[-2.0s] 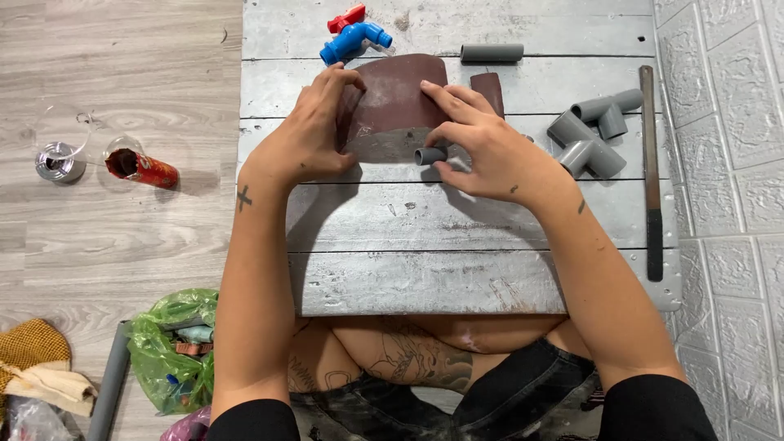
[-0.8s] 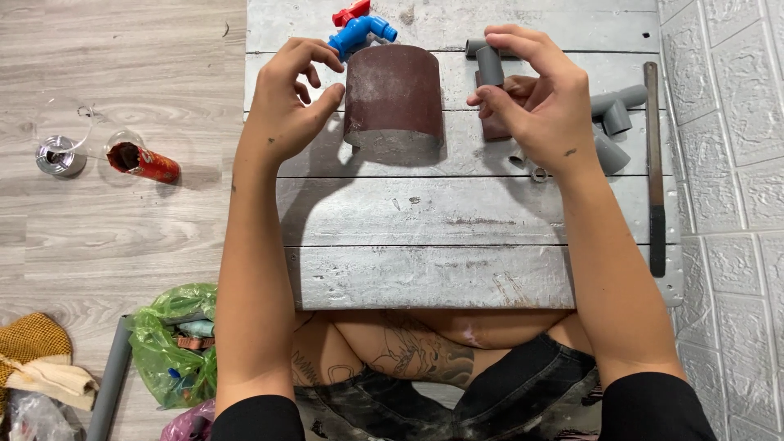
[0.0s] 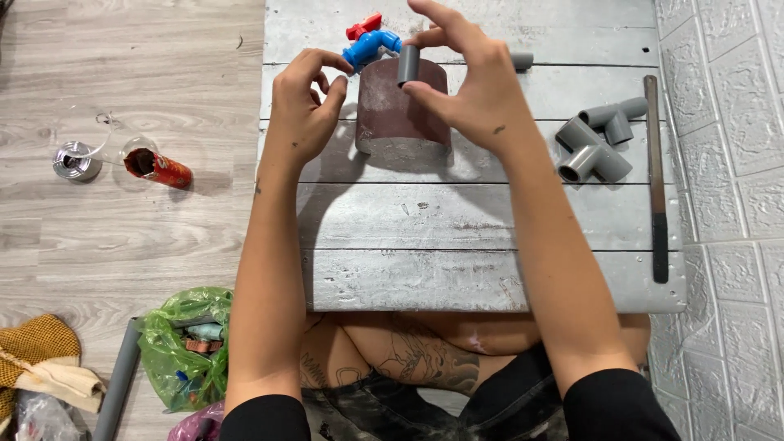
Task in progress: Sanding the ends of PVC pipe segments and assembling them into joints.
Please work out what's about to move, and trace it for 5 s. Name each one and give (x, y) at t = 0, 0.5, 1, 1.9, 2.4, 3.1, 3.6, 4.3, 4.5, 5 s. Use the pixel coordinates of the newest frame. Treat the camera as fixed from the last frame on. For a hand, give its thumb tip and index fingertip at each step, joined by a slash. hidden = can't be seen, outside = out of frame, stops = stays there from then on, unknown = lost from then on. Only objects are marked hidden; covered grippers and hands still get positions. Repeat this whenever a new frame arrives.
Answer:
large curled maroon sandpaper sheet: (402, 108) (402, 108) (402, 108) (387, 112) (372, 108) (374, 112) (381, 122) (391, 87) (389, 94) (380, 73)
short grey PVC pipe segment: (408, 65) (403, 73) (403, 74) (392, 87) (481, 102) (450, 100) (394, 96) (455, 67) (434, 81) (436, 82)
left hand: (341, 82)/(352, 72) (349, 82)/(357, 70) (352, 80)/(359, 68) (344, 68)/(350, 61) (325, 57)/(331, 46) (340, 164)/(340, 72) (385, 160)/(377, 75) (374, 142)/(364, 77) (352, 143)/(359, 74) (306, 102)/(326, 64)
right hand: (409, 95)/(411, 3) (407, 97)/(396, 31) (408, 97)/(395, 47) (404, 98)/(394, 54) (460, 117)/(453, 68) (452, 117)/(441, 94) (407, 124)/(405, 73) (457, 94)/(492, 25) (439, 102)/(455, 48) (443, 98)/(455, 53)

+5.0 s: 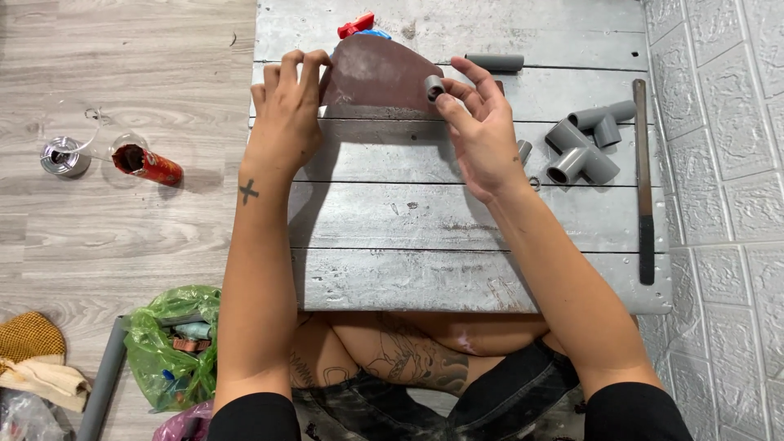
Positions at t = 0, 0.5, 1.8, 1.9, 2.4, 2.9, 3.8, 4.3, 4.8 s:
large curled maroon sandpaper sheet: (381, 76) (377, 106) (364, 101) (364, 99) (365, 95) (366, 98) (355, 99) (360, 92) (346, 98)
short grey PVC pipe segment: (435, 87) (427, 102) (370, 74) (370, 79) (371, 83) (392, 89) (362, 76) (383, 85) (330, 72)
left hand: (304, 102)/(326, 65) (310, 148)/(335, 84) (308, 59)/(314, 52) (312, 60)/(317, 51) (315, 58)/(319, 48) (317, 61)/(322, 48) (320, 61)/(320, 46) (318, 59)/(315, 40) (299, 52)/(307, 37)
right hand: (442, 103)/(454, 59) (435, 114)/(446, 66) (379, 99)/(371, 39) (380, 100)/(369, 43) (380, 102)/(369, 49) (387, 108)/(381, 73) (360, 97)/(349, 56) (388, 98)/(375, 70) (342, 95)/(323, 43)

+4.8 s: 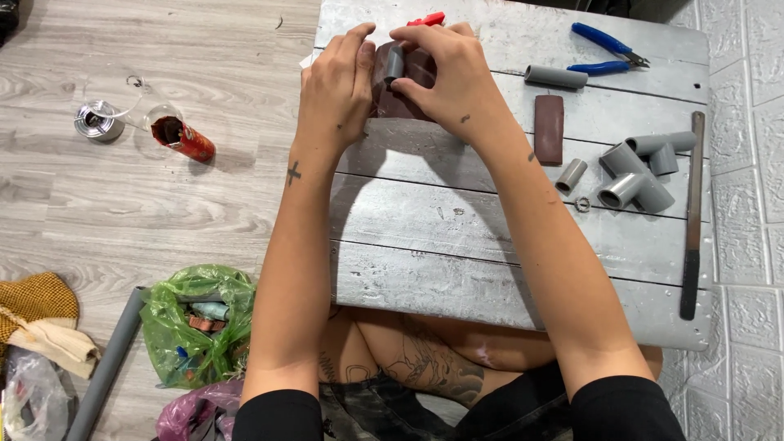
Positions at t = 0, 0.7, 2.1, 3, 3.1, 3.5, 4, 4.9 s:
large curled maroon sandpaper sheet: (407, 93) (420, 88) (419, 90) (422, 96) (421, 99) (424, 86) (422, 104) (418, 135)
short grey PVC pipe segment: (393, 65) (365, 86) (355, 73) hidden hidden hidden hidden hidden
left hand: (368, 42)/(373, 27) (359, 70)/(382, 33) (340, 105)/(378, 57) (333, 103)/(370, 59) (335, 116)/(367, 72) (339, 76)/(358, 42) (325, 107)/(354, 63) (361, 119)/(341, 101)
right hand: (401, 89)/(392, 35) (431, 84)/(427, 39) (483, 126)/(470, 78) (479, 132)/(469, 95) (472, 134)/(469, 94) (476, 132)/(475, 93) (453, 143)/(472, 103) (479, 119)/(476, 114)

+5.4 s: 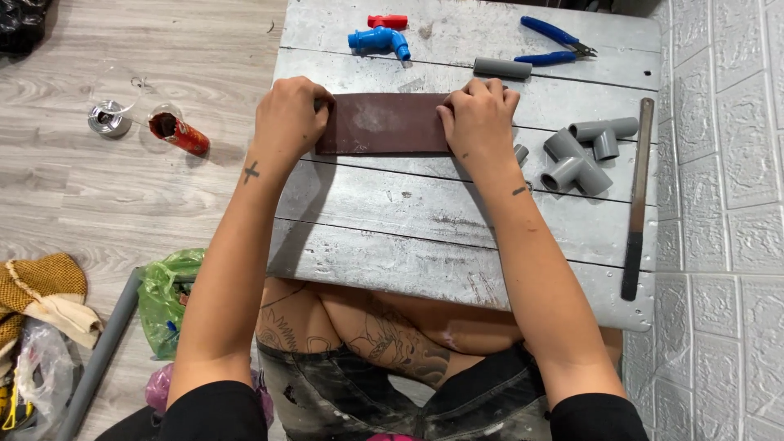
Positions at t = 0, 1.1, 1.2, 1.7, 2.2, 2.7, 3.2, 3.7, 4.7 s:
short grey PVC pipe segment: hidden (432, 96) (425, 103) (397, 85) (392, 85) (393, 86) (385, 88) (385, 88) hidden
left hand: (321, 101)/(328, 103) (433, 105)/(428, 37) (427, 112)/(422, 34) (310, 33)/(333, 41) (319, 35)/(340, 45) (322, 39)/(341, 48) (327, 42)/(345, 48) (327, 43)/(344, 47) (332, 103)/(327, 73)
right hand: (442, 106)/(451, 105) (430, 124)/(434, 92) (430, 126)/(428, 96) (398, 104)/(400, 73) (395, 106)/(395, 70) (393, 108)/(392, 70) (387, 110)/(383, 73) (385, 111)/(382, 74) (702, 239)/(708, 220)

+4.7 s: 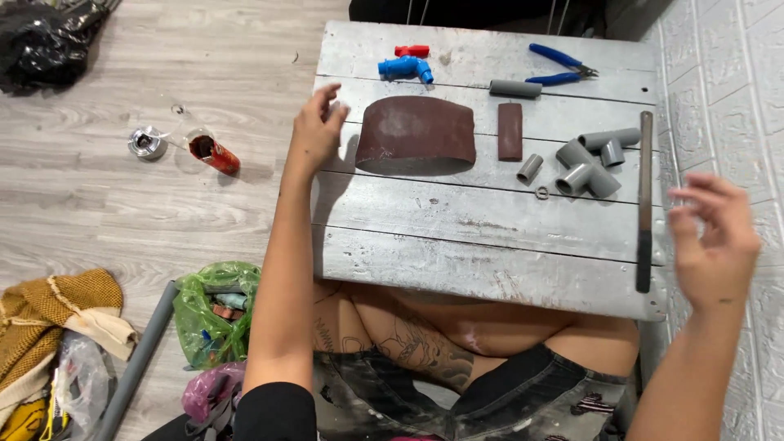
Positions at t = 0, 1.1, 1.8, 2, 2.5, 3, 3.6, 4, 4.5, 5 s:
short grey PVC pipe segment: hidden (503, 226) (484, 134) (471, 72) (513, 79) (530, 20) outside outside outside (498, 53)
small folded maroon sandpaper strip: (510, 131) (510, 131) (510, 131) (488, 124) (484, 101) (490, 109) (489, 105) (484, 108) (488, 102) (500, 79)
left hand: (344, 110)/(340, 85) (501, 208)/(517, 178) (478, 136)/(493, 121) (476, 84)/(476, 52) (522, 93)/(517, 58) outside outside outside outside (499, 68)/(505, 39)
right hand: (674, 211)/(676, 193) (495, 242)/(499, 217) (480, 148)/(480, 130) (486, 111)/(510, 109) (489, 126)/(498, 108) (494, 116)/(501, 111) (494, 114)/(499, 107) (491, 114)/(496, 109) (495, 111)/(497, 80) (509, 101)/(507, 62)

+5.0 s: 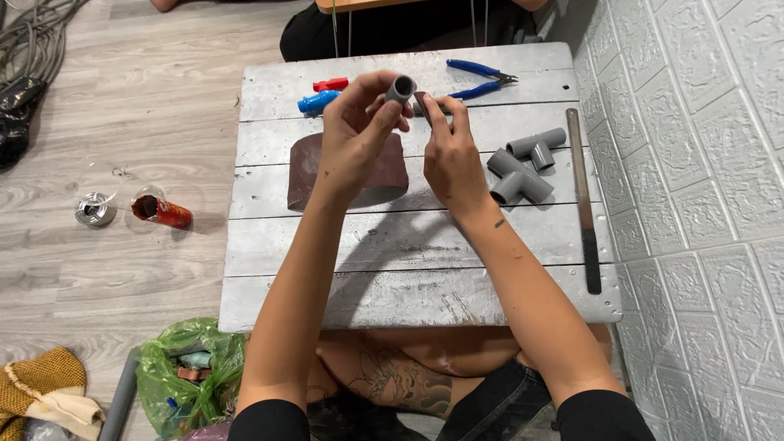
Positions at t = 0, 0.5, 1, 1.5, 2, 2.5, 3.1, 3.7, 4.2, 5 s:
short grey PVC pipe segment: (398, 94) (393, 119) (394, 125) (394, 126) (399, 125) (403, 137) (420, 171) (428, 165) (437, 171) (438, 182)
small folded maroon sandpaper strip: (425, 110) (431, 108) (425, 118) (421, 130) (425, 130) (450, 95) (470, 103) (462, 142) stops
short grey PVC pipe segment: (461, 181) (461, 181) (461, 181) (461, 181) (461, 181) (461, 181) (461, 181) (461, 181) (455, 174) (459, 197)
left hand: (402, 109)/(403, 79) (388, 126)/(395, 104) (384, 122)/(400, 108) (383, 118)/(394, 117) (407, 139)/(399, 105) (411, 148)/(410, 124) (421, 177)/(416, 163) (417, 179)/(434, 144) (435, 188)/(445, 156) (433, 202)/(458, 158)
right hand: (438, 132)/(426, 94) (435, 135)/(427, 82) (421, 139)/(420, 86) (404, 143)/(406, 93) (415, 147)/(412, 94) (455, 130)/(431, 75) (467, 132)/(448, 119) (454, 187)/(471, 166) (448, 189)/(453, 153) (598, 265)/(645, 243)

